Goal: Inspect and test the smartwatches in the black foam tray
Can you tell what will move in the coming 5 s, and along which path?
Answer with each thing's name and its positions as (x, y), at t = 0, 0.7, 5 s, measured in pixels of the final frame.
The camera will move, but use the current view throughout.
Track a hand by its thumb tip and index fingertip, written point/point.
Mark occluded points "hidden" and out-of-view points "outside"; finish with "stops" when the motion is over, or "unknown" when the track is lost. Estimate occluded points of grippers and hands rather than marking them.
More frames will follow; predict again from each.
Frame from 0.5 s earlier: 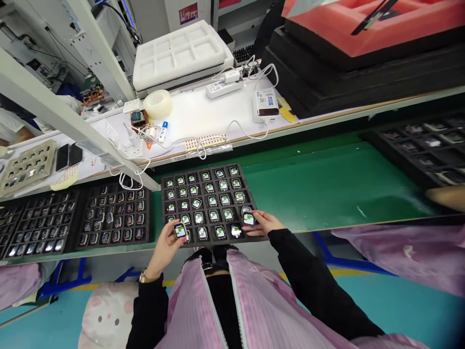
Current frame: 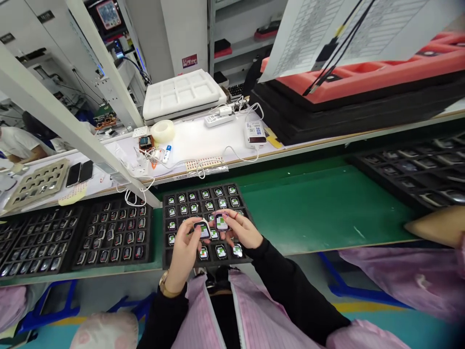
white smartwatch: (203, 230) (213, 228) hidden
left hand: (202, 227)/(201, 221) (211, 226)/(212, 219) unknown

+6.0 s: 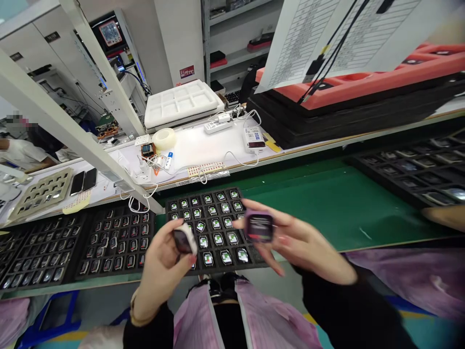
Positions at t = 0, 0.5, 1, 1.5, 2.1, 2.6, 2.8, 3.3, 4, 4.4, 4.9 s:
white smartwatch: (185, 239) (206, 224) (205, 225) (204, 225) (197, 214) (197, 210) (197, 208) (199, 209) (210, 213) (208, 219) (210, 236)
pink smartwatch: hidden (228, 217) (230, 219) (228, 218) (224, 206) (226, 204) (225, 204) (225, 205) (232, 209) (244, 222) (258, 251)
left hand: (192, 254)/(179, 224) (210, 232)/(205, 212) (213, 233)/(205, 212) (205, 227)/(203, 209) (211, 223)/(195, 196) (210, 218)/(195, 194) (209, 216)/(195, 192) (208, 214)/(199, 195) (217, 218)/(209, 199) (216, 223)/(208, 208) (211, 241)/(210, 228)

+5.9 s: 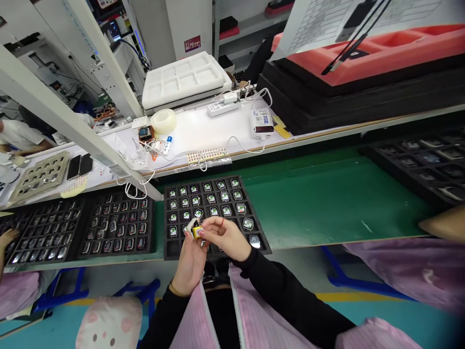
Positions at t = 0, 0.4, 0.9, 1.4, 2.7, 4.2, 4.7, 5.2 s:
white smartwatch: (195, 230) (196, 230) (171, 247) stops
white smartwatch: (187, 248) (187, 248) (187, 248) (187, 248) (188, 245) (195, 233) (195, 236) (197, 239)
left hand: (186, 229)/(200, 222) (192, 234)/(199, 231) (177, 254)/(175, 242) (176, 253)/(178, 241) (188, 251)/(188, 240) (193, 240)/(193, 228) (192, 242)/(198, 231) (199, 249)/(194, 230)
right hand: (199, 233)/(202, 229) (198, 226)/(205, 224) (231, 225)/(230, 221) (244, 230)/(243, 227) (242, 241)/(242, 242) (204, 236)/(200, 230) (199, 238)/(201, 238) (211, 231)/(217, 229)

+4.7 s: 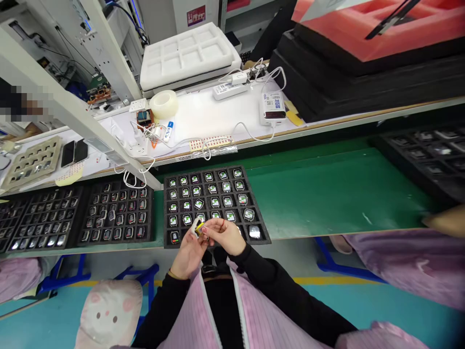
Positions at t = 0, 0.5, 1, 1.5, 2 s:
white smartwatch: (198, 227) (200, 230) (205, 232) (205, 232) (210, 227)
pink smartwatch: hidden hidden (233, 232) (234, 231) (228, 221)
left hand: (195, 233)/(199, 222) (202, 240)/(196, 220) (214, 242)/(205, 224) (211, 238)/(205, 225) (205, 225)/(207, 214)
right hand: (201, 229)/(203, 228) (213, 221)/(219, 220) (238, 228)/(237, 229) (235, 223)/(230, 225) (228, 217)/(219, 209)

